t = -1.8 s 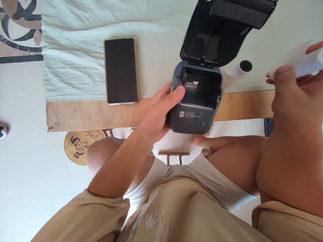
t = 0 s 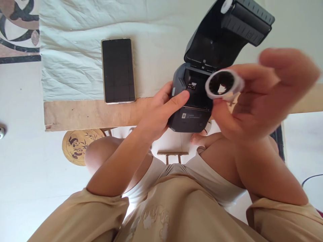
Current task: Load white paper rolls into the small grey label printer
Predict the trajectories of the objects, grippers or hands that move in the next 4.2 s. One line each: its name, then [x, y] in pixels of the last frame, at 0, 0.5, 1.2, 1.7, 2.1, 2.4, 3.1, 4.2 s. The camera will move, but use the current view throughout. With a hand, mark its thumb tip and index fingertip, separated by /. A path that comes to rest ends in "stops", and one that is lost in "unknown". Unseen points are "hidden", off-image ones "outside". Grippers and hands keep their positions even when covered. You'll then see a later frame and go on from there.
white paper roll with wide black core: [224, 86] [201, 96] [194, 118] [189, 127] [190, 124] [191, 126] [199, 105] [255, 80]
left hand: [200, 79]/[190, 86] [193, 83]/[188, 87] [202, 112]/[184, 79] [192, 90]/[185, 87] [186, 76]/[186, 82] [170, 79]/[180, 88] [191, 82]/[191, 87] [187, 78]/[186, 82]
right hand: [202, 103]/[229, 57] [207, 99]/[202, 102] [275, 79]/[268, 35] [203, 114]/[203, 69] [197, 108]/[198, 71] [207, 119]/[220, 65] [275, 78]/[261, 109] [247, 75]/[240, 74]

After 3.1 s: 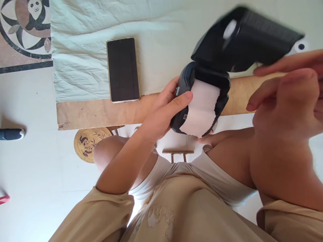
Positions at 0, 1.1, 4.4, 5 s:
small grey label printer: [202, 94] [198, 92] [207, 84] [202, 90]
white paper roll with narrow core: [299, 47] [299, 47] [203, 107] [199, 118]
white paper roll with wide black core: [203, 99] [266, 72] [253, 63] [253, 63]
left hand: [195, 75]/[195, 82] [191, 72]/[190, 77] [203, 110]/[188, 68] [201, 103]/[185, 64]
right hand: [289, 64]/[273, 102] [256, 66]/[249, 67] [241, 79]/[232, 73] [209, 105]/[208, 105]

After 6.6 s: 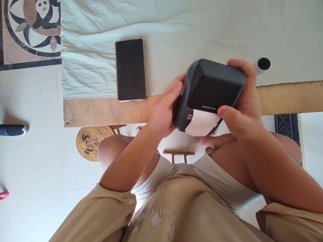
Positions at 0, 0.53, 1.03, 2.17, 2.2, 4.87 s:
white paper roll with narrow core: [203, 122] [200, 122] [213, 99] [315, 65] [317, 64] [276, 66]
white paper roll with wide black core: [262, 66] [262, 66] [262, 66] [262, 66] [262, 66] [209, 104]
left hand: [189, 71]/[197, 85] [180, 74]/[191, 78] [199, 78]/[202, 78] [210, 83]/[203, 77] [210, 83]/[204, 77] [215, 99]/[197, 77]
right hand: [214, 110]/[222, 65] [209, 122]/[233, 63] outside/[263, 72] unknown

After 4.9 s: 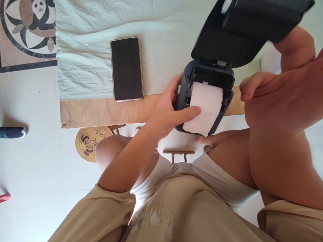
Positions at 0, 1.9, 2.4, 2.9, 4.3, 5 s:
white paper roll with narrow core: [270, 62] [270, 62] [270, 62] hidden [307, 58] [211, 89]
white paper roll with wide black core: [205, 102] [209, 99] [214, 103] [302, 56] [252, 64] [252, 64]
left hand: [210, 97]/[193, 75] [205, 77]/[201, 81] [215, 86]/[203, 80] [207, 79]/[197, 75] [202, 75]/[200, 75] [199, 80]/[197, 76]

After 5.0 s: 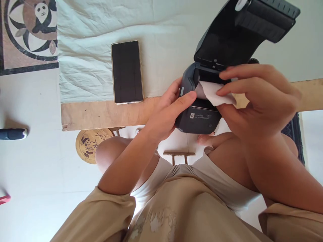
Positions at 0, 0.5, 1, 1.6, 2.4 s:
small grey label printer: [201, 95] [205, 95] [208, 97] [206, 97] [211, 99]
white paper roll with narrow core: [211, 92] [208, 105] [211, 109] [198, 130] [207, 128]
left hand: [198, 84]/[196, 79] [205, 110]/[192, 75] [201, 120]/[190, 69] [214, 106]/[196, 80] [190, 77]/[202, 86]

